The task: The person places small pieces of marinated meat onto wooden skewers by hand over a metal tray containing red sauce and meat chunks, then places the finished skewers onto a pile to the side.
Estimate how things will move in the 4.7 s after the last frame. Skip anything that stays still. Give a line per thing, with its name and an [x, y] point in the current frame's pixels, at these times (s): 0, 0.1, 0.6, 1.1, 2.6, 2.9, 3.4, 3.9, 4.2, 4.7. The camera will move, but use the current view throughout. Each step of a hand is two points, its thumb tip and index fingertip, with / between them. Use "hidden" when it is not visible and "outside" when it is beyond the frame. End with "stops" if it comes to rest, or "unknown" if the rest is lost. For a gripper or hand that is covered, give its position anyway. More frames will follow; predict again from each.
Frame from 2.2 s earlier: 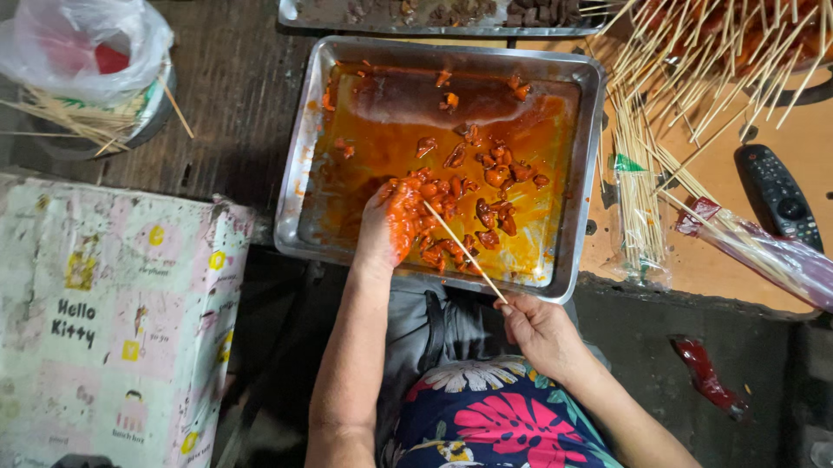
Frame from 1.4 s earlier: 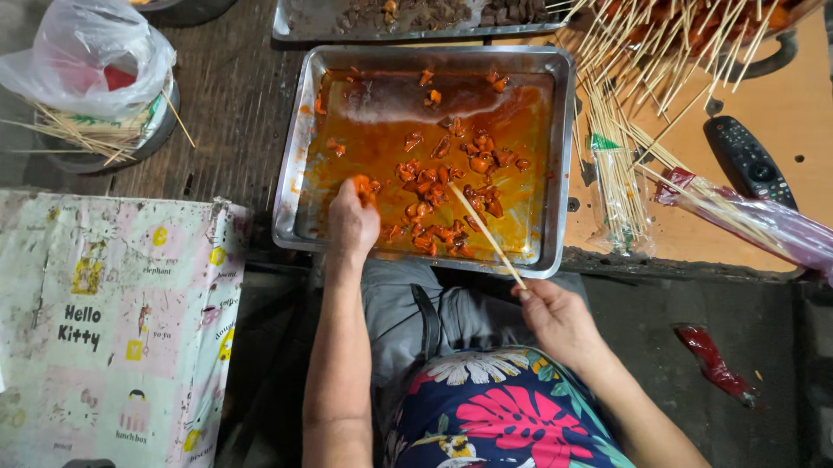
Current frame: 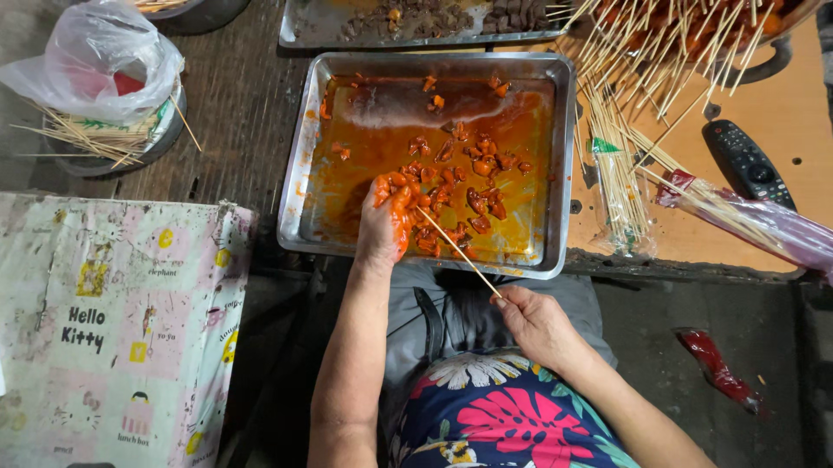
wooden skewer: [459, 252] [459, 255] [446, 253] [441, 252] [519, 215] [479, 236] [468, 243] [456, 249] [451, 242] [514, 219]
marinated meat piece: [404, 195] [404, 199] [397, 202] [400, 205] [528, 233] [489, 254] [475, 255] [464, 260] [464, 260] [525, 241]
marinated meat piece: hidden hidden hidden hidden [471, 185] [435, 179] [426, 191] [418, 204] [451, 239] [513, 218]
left hand: [403, 188]/[403, 181] [406, 192]/[407, 184] [386, 184]/[401, 188] [389, 187]/[401, 194] [465, 190]/[473, 167] [421, 160]/[424, 151] [420, 169]/[421, 164] [414, 192]/[415, 185] [446, 224]/[450, 219] [417, 213]/[422, 195]
right hand: [501, 304]/[493, 303] [500, 303]/[493, 302] [485, 299]/[478, 298] [476, 298]/[470, 299] [543, 277]/[533, 284] [515, 295]/[507, 302] [501, 295]/[493, 302] [490, 295]/[483, 298] [488, 296]/[479, 299] [540, 280]/[529, 287]

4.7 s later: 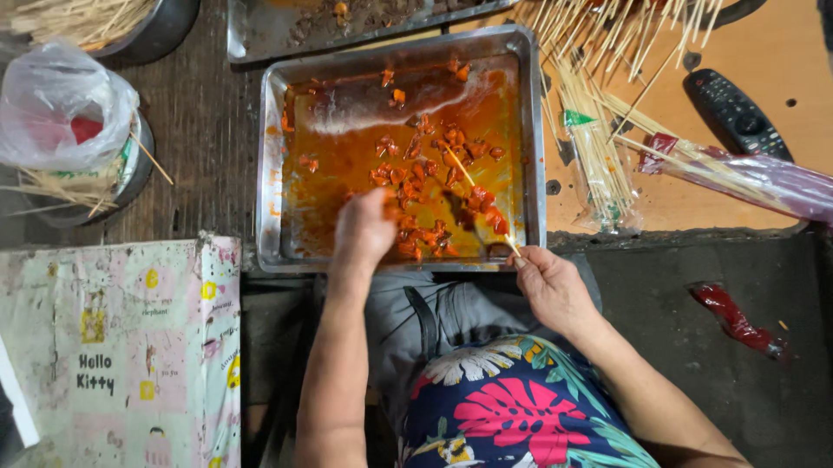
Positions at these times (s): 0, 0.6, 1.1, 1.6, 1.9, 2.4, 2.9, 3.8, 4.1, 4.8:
wooden skewer: [483, 202] [475, 208] [461, 215] [468, 214] [466, 217] [530, 180] [524, 186] [467, 207] [463, 211] [437, 230]
marinated meat piece: [497, 222] [489, 226] [476, 232] [482, 232] [479, 233] [538, 203] [533, 208] [480, 226] [475, 227] [451, 244]
marinated meat piece: [482, 202] [474, 204] [460, 212] [468, 210] [466, 213] [532, 179] [526, 183] [465, 201] [462, 203] [434, 227]
marinated meat piece: hidden hidden hidden hidden hidden hidden hidden [412, 181] [395, 179] [382, 181]
left hand: [386, 210]/[388, 190] [374, 193]/[368, 182] [396, 225]/[401, 212] [392, 219]/[394, 211] [399, 221]/[395, 211] [473, 161]/[481, 143] [453, 177]/[456, 166] [411, 192]/[410, 181] [403, 185]/[396, 168] [374, 169]/[386, 160]
right hand: [517, 261]/[507, 269] [511, 263]/[503, 270] [499, 269]/[492, 276] [506, 268]/[498, 274] [505, 271]/[496, 275] [547, 246]/[536, 251] [545, 250]/[534, 256] [499, 263]/[491, 270] [496, 266]/[487, 271] [481, 279]/[474, 285]

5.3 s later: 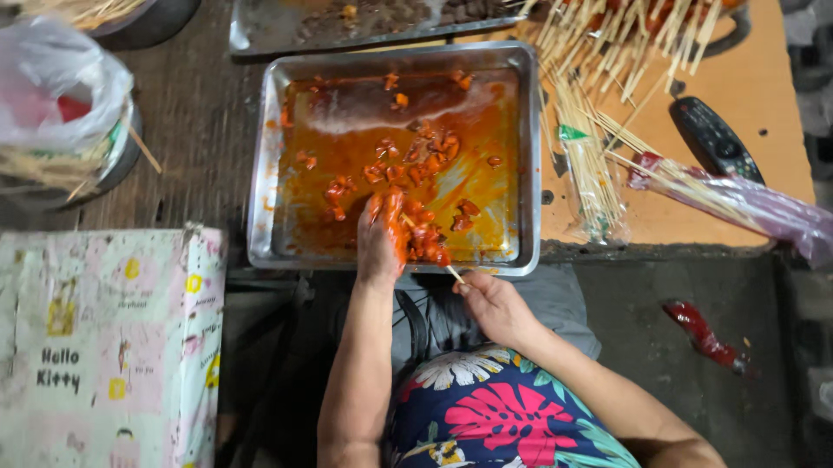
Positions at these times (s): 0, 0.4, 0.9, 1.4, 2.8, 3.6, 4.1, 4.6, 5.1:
wooden skewer: [428, 244] [455, 219] [468, 218] [435, 248] [442, 240] [419, 243] [432, 226] [442, 231] [440, 233]
marinated meat piece: [439, 256] [469, 238] [483, 238] [451, 263] [457, 255] [431, 257] [448, 247] stops
marinated meat piece: [427, 241] [460, 223] [470, 219] [437, 248] [438, 236] [419, 243] [436, 230] stops
marinated meat piece: [410, 221] [445, 206] [455, 200] [420, 235] [423, 223] [409, 227] [419, 211] [426, 212] [432, 213]
marinated meat piece: hidden hidden hidden [369, 201] [386, 190] [389, 208] [403, 187] [420, 201] [416, 199]
left hand: [393, 195]/[403, 193] [379, 215]/[371, 196] [387, 220]/[390, 212] [368, 197]/[364, 186] [383, 186]/[388, 175] [384, 201]/[386, 194] [363, 203]/[356, 184] [424, 206]/[429, 201] [406, 201]/[415, 199]
right hand: [463, 290]/[456, 296] [493, 276]/[483, 277] [505, 274]/[497, 281] [484, 298]/[475, 303] [485, 288]/[478, 297] [457, 289]/[450, 297] [476, 283]/[470, 271] [472, 277]/[466, 271] [475, 281]/[466, 279]

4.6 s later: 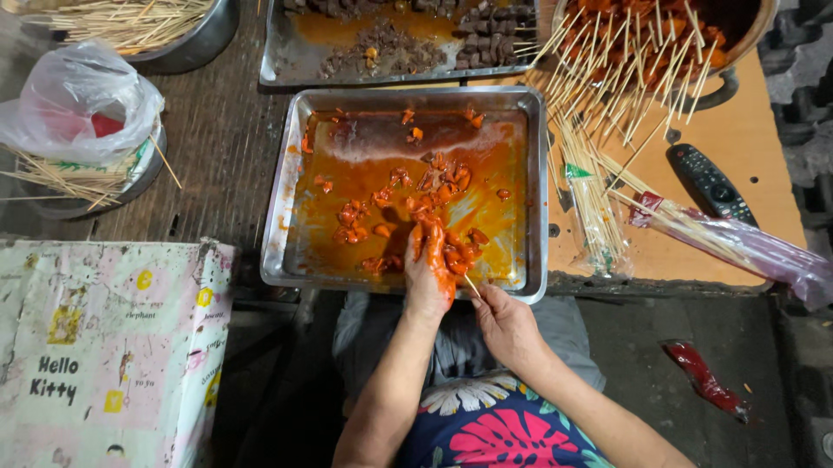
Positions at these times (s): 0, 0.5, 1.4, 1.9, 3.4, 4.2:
wooden skewer: [449, 254] [446, 256] [656, 85] hidden hidden hidden
wooden skewer: hidden hidden hidden hidden [566, 151] [477, 278]
marinated meat piece: [458, 265] [453, 266] [663, 118] hidden hidden hidden
marinated meat piece: [450, 254] [446, 251] [656, 85] hidden hidden hidden
marinated meat piece: [434, 234] [440, 235] [652, 53] hidden hidden hidden
marinated meat piece: [429, 224] [426, 221] [649, 23] hidden hidden hidden
left hand: [433, 228]/[438, 224] [417, 222]/[425, 222] [415, 253]/[406, 237] [412, 255]/[404, 235] [382, 239]/[382, 222] [414, 220]/[406, 205]
right hand: [476, 299]/[470, 293] [479, 304]/[470, 301] [667, 187]/[661, 192] [673, 6]/outside [585, 160]/[584, 156] [492, 318]/[485, 319]

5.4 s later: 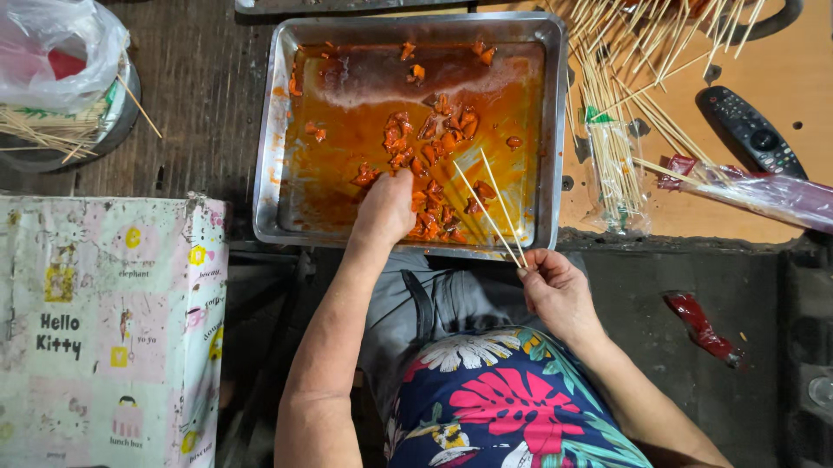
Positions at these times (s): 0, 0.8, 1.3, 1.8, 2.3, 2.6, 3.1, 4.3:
wooden skewer: [488, 216] [500, 216] [469, 229] [463, 233] [459, 234] [466, 242] [512, 198] [473, 219]
wooden skewer: [504, 208] [517, 208] [485, 218] [479, 218] [471, 215] [479, 213] [541, 186] [495, 206]
marinated meat piece: hidden hidden [415, 170] [413, 175] [417, 181] [437, 198] [510, 201] [469, 219]
left hand: [405, 204]/[404, 186] [423, 207]/[430, 193] [403, 157]/[411, 150] [408, 159]/[412, 151] [409, 167]/[411, 157] [432, 189]/[438, 184] [456, 167]/[458, 146] [425, 156]/[429, 145]
right hand: [522, 270]/[520, 267] [533, 271]/[529, 267] [512, 281]/[512, 276] [504, 281]/[504, 274] [490, 278]/[494, 275] [493, 276]/[497, 273] [541, 254]/[547, 252] [512, 270]/[515, 265]

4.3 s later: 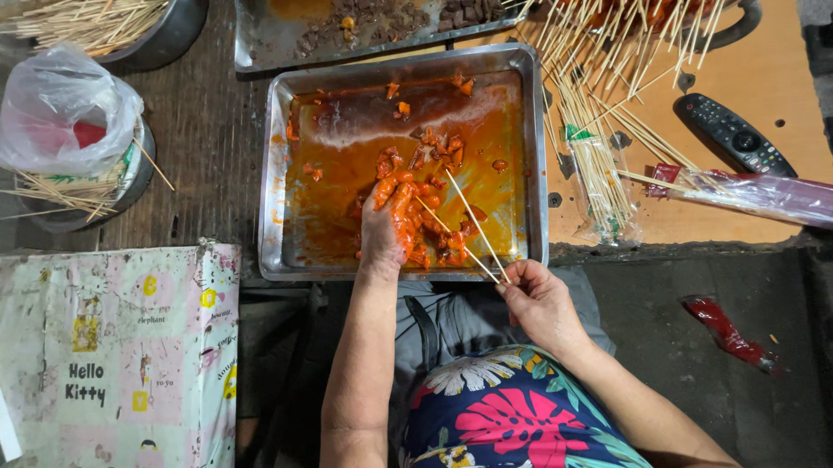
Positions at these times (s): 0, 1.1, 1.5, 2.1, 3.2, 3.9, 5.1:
wooden skewer: [458, 241] [511, 212] [510, 206] [471, 230] [527, 219] [527, 205] [478, 233]
wooden skewer: [478, 226] [540, 198] [537, 193] [493, 216] [557, 211] [559, 196] [506, 218]
marinated meat piece: [454, 241] [514, 221] [511, 215] [477, 238] [529, 226] [530, 216] [483, 243]
marinated meat piece: [405, 192] [503, 202] [501, 197] [464, 223] [518, 206] [517, 190] [467, 221]
left hand: [405, 186]/[409, 175] [425, 134]/[426, 107] [412, 139]/[417, 131] [421, 170]/[431, 160] [500, 104]/[494, 90] [423, 112]/[417, 96] [429, 241]/[430, 225]
right hand: [501, 286]/[503, 281] [550, 263]/[554, 257] [545, 263]/[548, 259] [516, 280]/[519, 275] [568, 274]/[569, 272] [570, 264]/[569, 262] [523, 283]/[523, 281]

